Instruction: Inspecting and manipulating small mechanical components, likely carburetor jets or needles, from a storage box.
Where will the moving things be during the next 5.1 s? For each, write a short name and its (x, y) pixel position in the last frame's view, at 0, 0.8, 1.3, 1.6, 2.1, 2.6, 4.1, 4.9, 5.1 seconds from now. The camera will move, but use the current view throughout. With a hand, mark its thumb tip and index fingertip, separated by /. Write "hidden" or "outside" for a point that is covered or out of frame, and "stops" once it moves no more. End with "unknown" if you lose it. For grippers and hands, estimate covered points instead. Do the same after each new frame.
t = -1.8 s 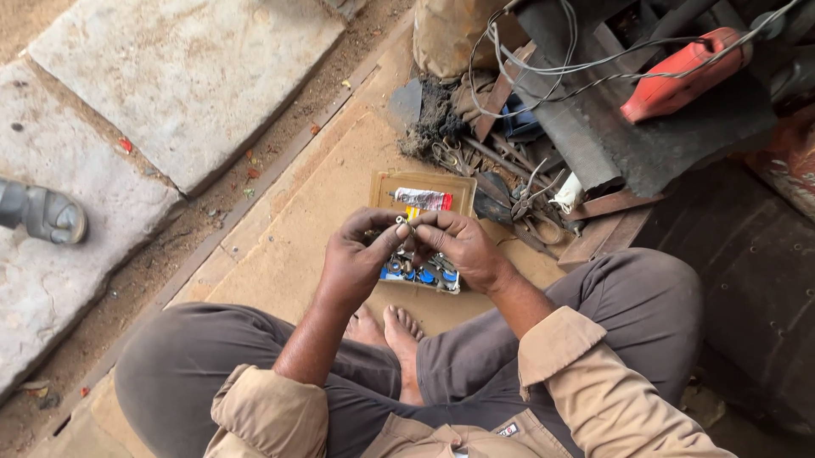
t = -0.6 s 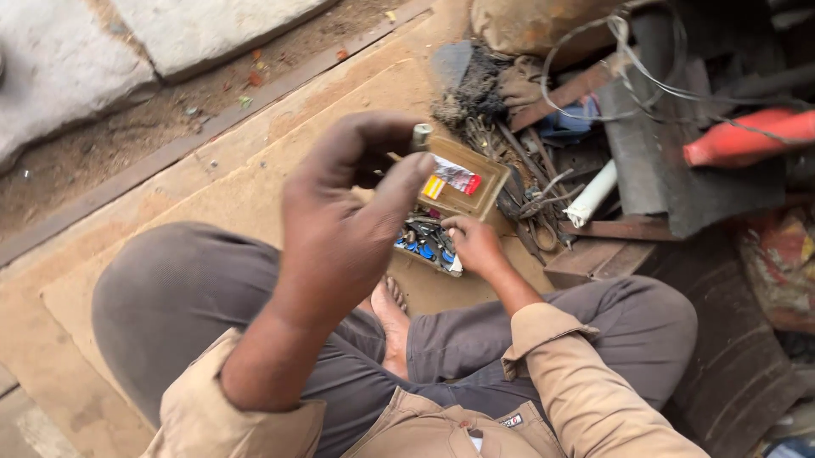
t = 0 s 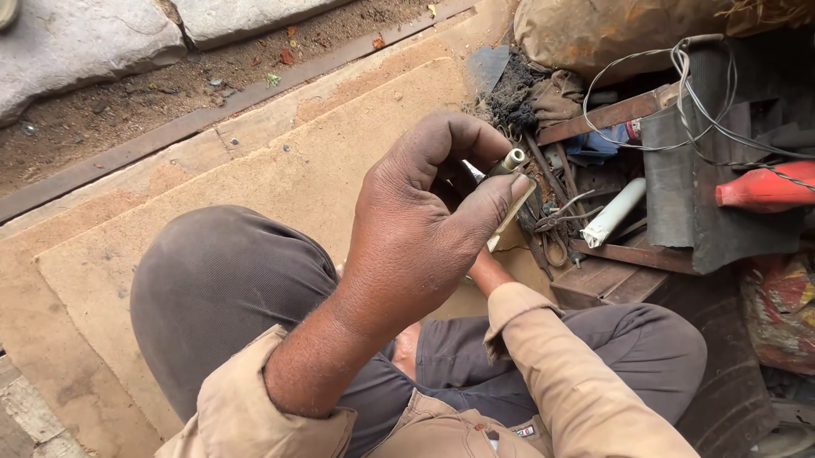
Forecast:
small hollow metal valve stem: (508, 164) (495, 150) (490, 147) (485, 146) (495, 146) (503, 148) (529, 208) (535, 212) (537, 220)
left hand: (520, 184)/(503, 158) (504, 166)/(488, 148) (497, 164)/(481, 145) (493, 162)/(478, 144) (501, 164)/(488, 144) (510, 163)/(498, 147) (529, 214)/(528, 204) (536, 221)/(531, 212) (539, 227)/(533, 218)
right hand: (431, 255)/(439, 233) (435, 260)/(441, 243) (437, 255)/(444, 242) (433, 242)/(440, 228) (426, 245)/(432, 226) (424, 231)/(429, 218) (561, 237)/(553, 218) stops

